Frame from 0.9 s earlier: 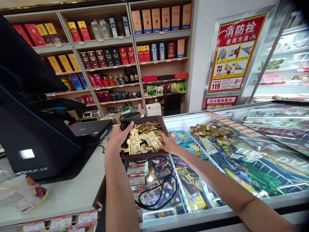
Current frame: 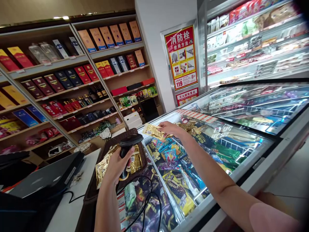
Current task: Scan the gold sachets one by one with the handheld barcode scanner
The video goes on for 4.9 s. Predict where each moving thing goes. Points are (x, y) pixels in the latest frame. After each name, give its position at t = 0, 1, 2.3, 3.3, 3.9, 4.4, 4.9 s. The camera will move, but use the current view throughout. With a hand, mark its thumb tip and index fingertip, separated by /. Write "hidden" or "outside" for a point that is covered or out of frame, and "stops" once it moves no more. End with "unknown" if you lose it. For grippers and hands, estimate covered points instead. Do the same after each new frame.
black handheld barcode scanner: (128, 144) hidden hidden (129, 148) (103, 156) (76, 166) (97, 158)
gold sachet: (154, 131) (169, 133) hidden hidden hidden hidden hidden
gold sachet: hidden hidden (149, 144) (158, 141) (168, 134) hidden hidden
gold sachet: hidden hidden hidden hidden hidden (116, 156) (122, 147)
right hand: (157, 130)/(158, 131) (171, 132)/(170, 130) (145, 132)/(146, 132) (151, 131)/(152, 132) (173, 128)/(174, 125) (127, 158)/(119, 155) (129, 150)/(129, 150)

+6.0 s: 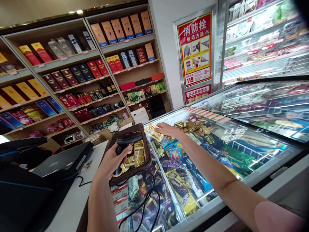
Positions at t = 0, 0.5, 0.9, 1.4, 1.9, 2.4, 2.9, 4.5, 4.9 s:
black handheld barcode scanner: (126, 140) (110, 145) (82, 156) (82, 157) (115, 145) (134, 143) (134, 143) (87, 155) (123, 140)
gold sachet: hidden hidden hidden (113, 157) (161, 139) (164, 139) (164, 139) hidden hidden
gold sachet: hidden hidden hidden hidden hidden hidden hidden (124, 153) (155, 135)
left hand: (132, 147)/(128, 151) (117, 149)/(112, 157) (92, 156)/(89, 165) (92, 156)/(89, 165) (121, 151)/(117, 157) (140, 151)/(135, 153) (140, 151)/(135, 154) (96, 155)/(93, 164) (129, 146)/(123, 151)

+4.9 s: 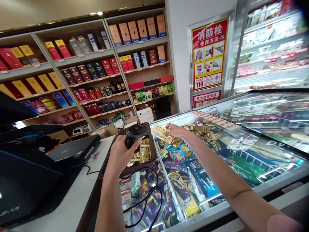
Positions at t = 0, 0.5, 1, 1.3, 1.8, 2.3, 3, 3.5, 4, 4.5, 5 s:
black handheld barcode scanner: (134, 134) (142, 134) (142, 134) (131, 134) (100, 139) (100, 139) (119, 136) (136, 135) (139, 135) (117, 139) (102, 141)
gold sachet: (162, 133) (165, 130) (170, 128) (174, 134) hidden hidden hidden hidden hidden hidden hidden
gold sachet: hidden hidden hidden hidden hidden (127, 152) (144, 134) (165, 129) (167, 128) (178, 135) hidden
left hand: (140, 140)/(133, 144) (150, 139)/(144, 143) (149, 140)/(142, 144) (138, 140)/(132, 145) (109, 141)/(105, 150) (108, 142)/(106, 150) (125, 141)/(120, 148) (142, 143)/(136, 146) (145, 142)/(140, 143) (124, 142)/(117, 148) (110, 144)/(106, 150)
right hand: (163, 137)/(165, 132) (167, 134)/(168, 129) (172, 131)/(173, 127) (179, 133)/(179, 129) (140, 145)/(139, 144) (131, 159)/(129, 150) (146, 133)/(149, 136) (165, 127)/(168, 129) (168, 126)/(169, 128) (183, 131)/(182, 129) (129, 144)/(136, 139)

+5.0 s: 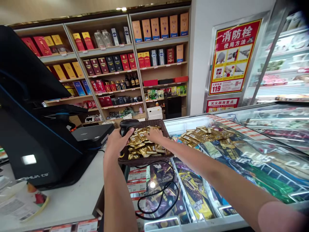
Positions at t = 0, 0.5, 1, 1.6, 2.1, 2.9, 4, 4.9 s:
black handheld barcode scanner: (127, 126) (133, 122) (168, 125) (170, 123) (155, 122) (144, 124) (178, 127) (174, 123)
gold sachet: (146, 136) (155, 128) (188, 122) (188, 123) (202, 131) hidden hidden hidden
gold sachet: hidden hidden hidden hidden hidden (169, 146) (196, 112) (190, 117)
left hand: (134, 129)/(129, 136) (141, 126)/(135, 132) (175, 130)/(167, 137) (179, 129)/(169, 133) (163, 127)/(155, 133) (152, 126)/(146, 133) (185, 132)/(177, 136) (182, 130)/(173, 134)
right hand: (145, 135)/(152, 132) (158, 130)/(158, 131) (190, 123)/(192, 125) (190, 123)/(191, 126) (207, 131)/(207, 130) (173, 139)/(169, 145) (198, 118)/(198, 110) (195, 123)/(192, 115)

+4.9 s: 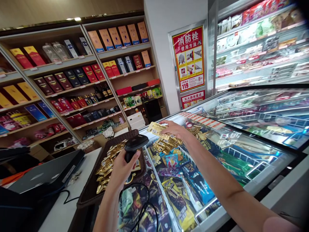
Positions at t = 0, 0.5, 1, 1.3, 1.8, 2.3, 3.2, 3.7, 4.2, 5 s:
black handheld barcode scanner: (134, 145) (135, 145) (83, 160) (73, 165) (69, 166) (95, 154) (127, 146) (109, 148) (90, 156) (81, 159)
gold sachet: hidden hidden hidden hidden (116, 160) (153, 139) (169, 128) (184, 131) hidden hidden
left hand: (141, 152)/(136, 156) (142, 152)/(137, 156) (94, 161)/(89, 171) (85, 166)/(81, 176) (80, 166)/(77, 176) (105, 158)/(100, 167) (133, 153)/(128, 159) (118, 153)/(113, 159) (99, 159)/(96, 167) (90, 163)/(88, 171)
right hand: (160, 135)/(158, 125) (166, 131)/(165, 127) (162, 135)/(160, 132) (119, 162)/(122, 163) (116, 167)/(118, 160) (154, 139)/(155, 138) (171, 127)/(171, 127) (188, 130)/(191, 130) unknown

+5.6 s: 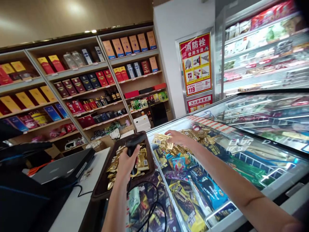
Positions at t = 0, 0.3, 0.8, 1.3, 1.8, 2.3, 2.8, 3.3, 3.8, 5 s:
black handheld barcode scanner: (134, 142) (146, 143) (143, 142) (134, 141) (118, 151) (104, 155) (110, 148) (154, 152) (154, 150) (112, 155)
gold sachet: (162, 139) (167, 132) (170, 129) (195, 131) hidden hidden hidden hidden hidden hidden
gold sachet: hidden hidden hidden hidden hidden hidden (156, 139) (183, 146) (182, 147) hidden
left hand: (141, 146)/(137, 153) (151, 149)/(146, 155) (150, 148)/(145, 153) (143, 146)/(136, 150) (126, 154)/(119, 163) (110, 158)/(107, 166) (116, 153)/(113, 160) (158, 161)/(152, 163) (159, 160)/(152, 161) (119, 159)/(114, 166)
right hand: (166, 142)/(165, 137) (171, 136)/(169, 132) (176, 131)/(173, 128) (199, 130)/(201, 127) (184, 131)/(184, 128) unknown

